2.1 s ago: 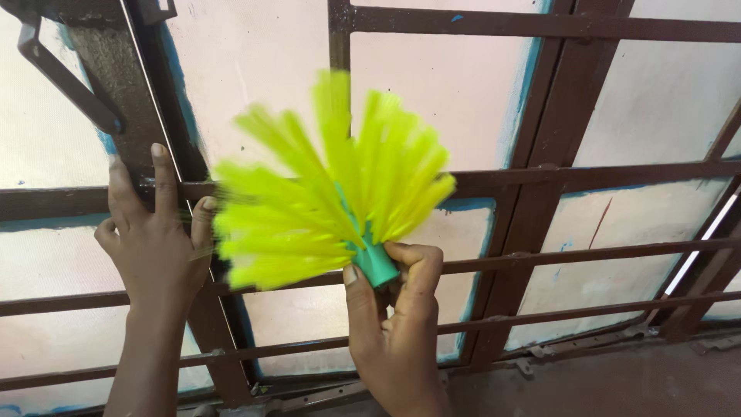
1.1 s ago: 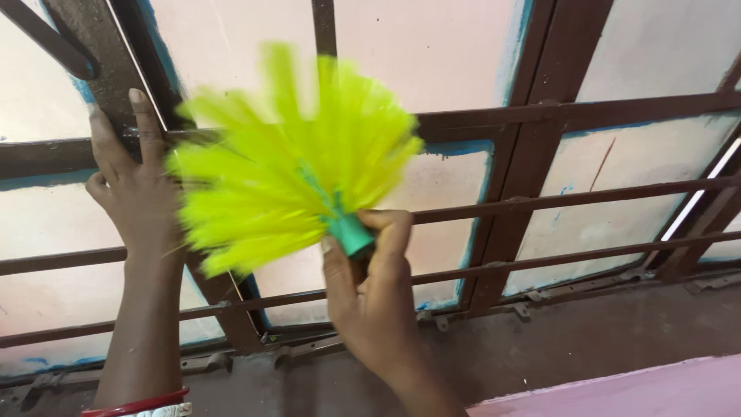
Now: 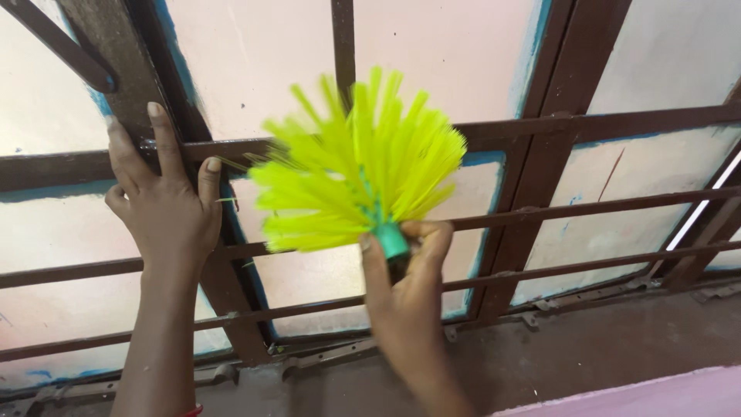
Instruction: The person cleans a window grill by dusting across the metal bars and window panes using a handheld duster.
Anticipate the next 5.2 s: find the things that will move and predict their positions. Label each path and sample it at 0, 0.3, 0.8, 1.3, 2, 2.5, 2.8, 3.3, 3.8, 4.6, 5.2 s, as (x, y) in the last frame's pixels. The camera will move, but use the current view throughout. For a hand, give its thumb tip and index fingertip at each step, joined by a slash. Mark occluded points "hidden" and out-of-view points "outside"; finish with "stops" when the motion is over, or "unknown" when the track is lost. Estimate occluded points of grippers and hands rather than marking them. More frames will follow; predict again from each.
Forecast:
yellow-green bristle duster: (361, 174) (321, 207) (628, 141) (365, 172) (521, 175) (261, 197) (435, 128) (411, 139) (557, 149) (502, 188) (475, 154)
left hand: (215, 161)/(154, 109) (210, 165)/(152, 110) (212, 163)/(154, 115) (212, 162)/(152, 113) (220, 163)/(162, 119) (231, 166)/(159, 121) (221, 168)/(166, 122) (216, 171)/(164, 126) (219, 179)/(167, 131) (201, 193)/(155, 154) (184, 196)/(140, 157)
right hand: (370, 239)/(400, 228) (361, 258)/(383, 241) (574, 205)/(610, 227) (376, 247)/(411, 232) (523, 222)/(550, 228) (304, 265)/(335, 240) (434, 192)/(464, 188) (408, 182)/(445, 174) (533, 224)/(566, 220) (481, 250)/(517, 262) (441, 235)/(476, 240)

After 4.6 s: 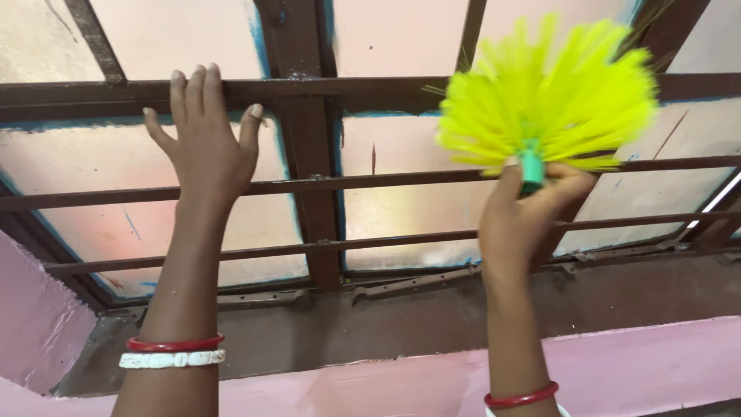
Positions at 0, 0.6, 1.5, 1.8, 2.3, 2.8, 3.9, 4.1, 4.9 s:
yellow-green bristle duster: (542, 104) (530, 57) outside outside outside outside outside outside (246, 82)
left hand: (254, 108)/(211, 69) (236, 111)/(197, 70) (214, 101)/(174, 61) (208, 98)/(170, 57) (197, 101)/(174, 66) (155, 89)/(117, 51) (120, 84)/(102, 55) (112, 75)/(105, 55) (106, 70)/(101, 56)
right hand: (515, 165)/(550, 173) (488, 138)/(520, 142) (391, 61)/(422, 56) (396, 62)/(426, 65) (283, 64)/(322, 49) outside outside outside (271, 146)/(300, 139)

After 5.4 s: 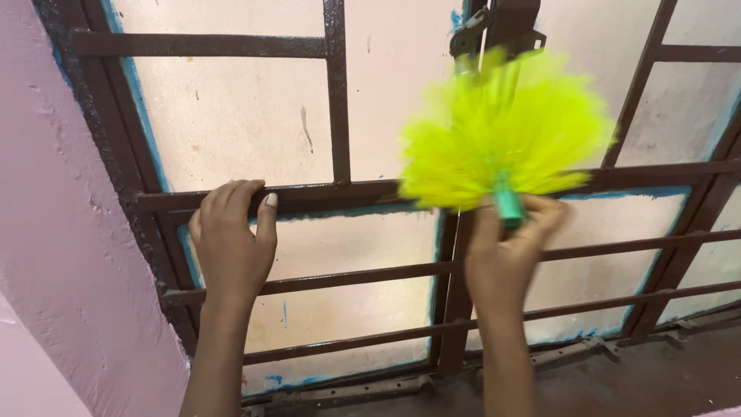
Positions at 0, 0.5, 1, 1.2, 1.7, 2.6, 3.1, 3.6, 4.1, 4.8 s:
yellow-green bristle duster: (502, 139) (524, 146) (459, 171) (505, 174) (505, 193) (401, 232) (481, 214) (362, 260) (386, 246) (384, 262)
left hand: (271, 199)/(259, 186) (274, 200)/(262, 189) (273, 198)/(263, 190) (274, 199)/(263, 188) (271, 269)/(245, 237) (269, 302)/(246, 275) (275, 305)/(250, 277) stops
right hand: (487, 195)/(522, 195) (494, 222)/(530, 223) (461, 244)/(493, 230) (482, 229)/(516, 232) (488, 258)/(521, 260) (407, 281)/(431, 271) (492, 281)/(523, 284) (398, 307)/(419, 290) (396, 298)/(428, 286) (401, 309)/(424, 295)

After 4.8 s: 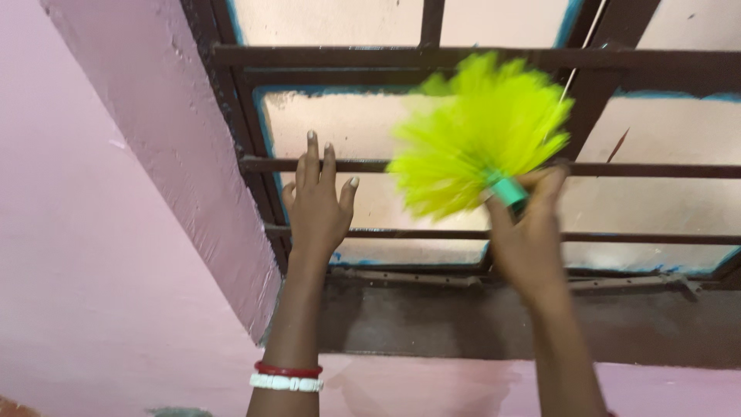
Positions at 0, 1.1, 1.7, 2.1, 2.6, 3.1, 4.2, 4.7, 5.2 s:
yellow-green bristle duster: (480, 139) (671, 82) outside (606, 160) (719, 114) outside (606, 188) outside outside
left hand: (352, 183)/(328, 148) (406, 175)/(378, 148) (445, 175)/(416, 150) (439, 177)/(406, 150) (439, 175)/(400, 154) (440, 171)/(399, 153) (483, 173)/(450, 155) (480, 168)/(440, 144) (470, 172)/(434, 150)
right hand: (491, 194)/(522, 181) (655, 160)/(710, 160) outside (644, 198)/(665, 188) (723, 166)/outside outside (644, 215)/(666, 205) outside outside

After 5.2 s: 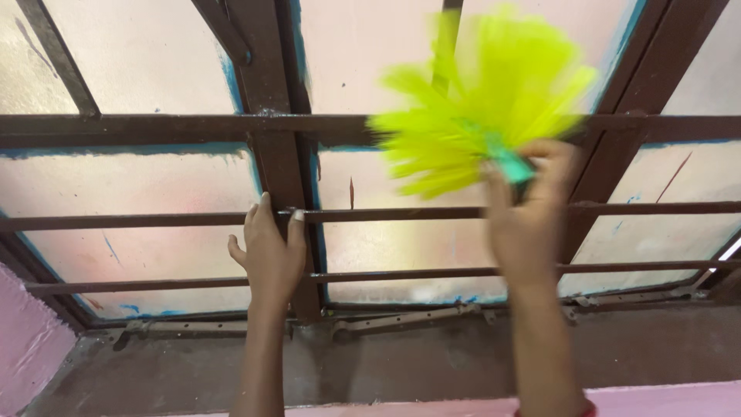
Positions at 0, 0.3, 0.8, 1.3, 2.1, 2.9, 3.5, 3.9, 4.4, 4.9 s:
yellow-green bristle duster: (480, 110) (640, 98) (521, 98) (545, 78) (698, 102) (694, 134) (353, 175) (542, 140) (683, 130) (431, 147)
left hand: (297, 217)/(263, 195) (298, 150)/(250, 104) (313, 145)/(266, 99) (311, 149)/(268, 103) (301, 151)/(257, 104) (301, 156)/(255, 109) (312, 149)/(259, 101) (299, 156)/(258, 100) (296, 157)/(254, 101) (294, 163)/(257, 105)
right hand: (490, 168)/(518, 158) (612, 174)/(653, 175) (528, 155)/(565, 145) (526, 140)/(564, 136) (699, 160)/(740, 156) (694, 196)/(740, 197) (395, 230)/(419, 213) (541, 201)/(579, 186) (643, 194)/(693, 201) (452, 209)/(481, 192)

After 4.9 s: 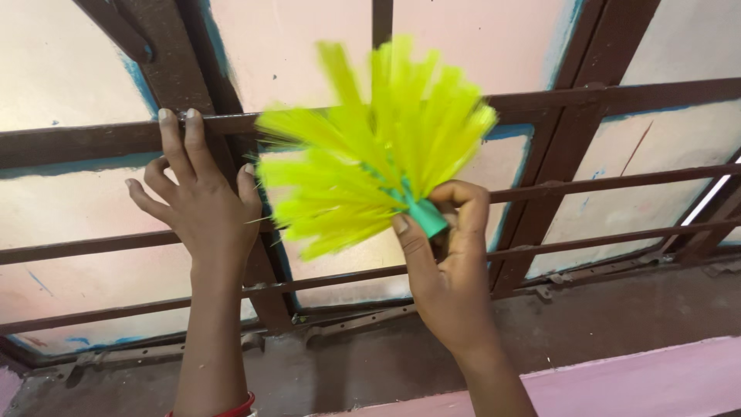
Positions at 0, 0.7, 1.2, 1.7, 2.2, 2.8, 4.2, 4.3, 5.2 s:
yellow-green bristle duster: (373, 153) (617, 125) (619, 130) (350, 171) (537, 124) (546, 122) (528, 149) (462, 160) (654, 134)
left hand: (244, 177)/(191, 119) (220, 180)/(165, 135) (237, 175)/(184, 126) (249, 180)/(202, 121) (240, 175)/(185, 124) (240, 176)/(181, 124) (246, 184)/(196, 127) (243, 184)/(193, 127) (394, 215)/(349, 179)
right hand: (401, 218)/(431, 196) (613, 192)/(655, 187) (598, 192)/(640, 195) (392, 223)/(415, 204) (546, 194)/(577, 184) (525, 187)/(562, 178) (516, 214)/(554, 205) (460, 225)/(491, 209) (669, 195)/(686, 184)

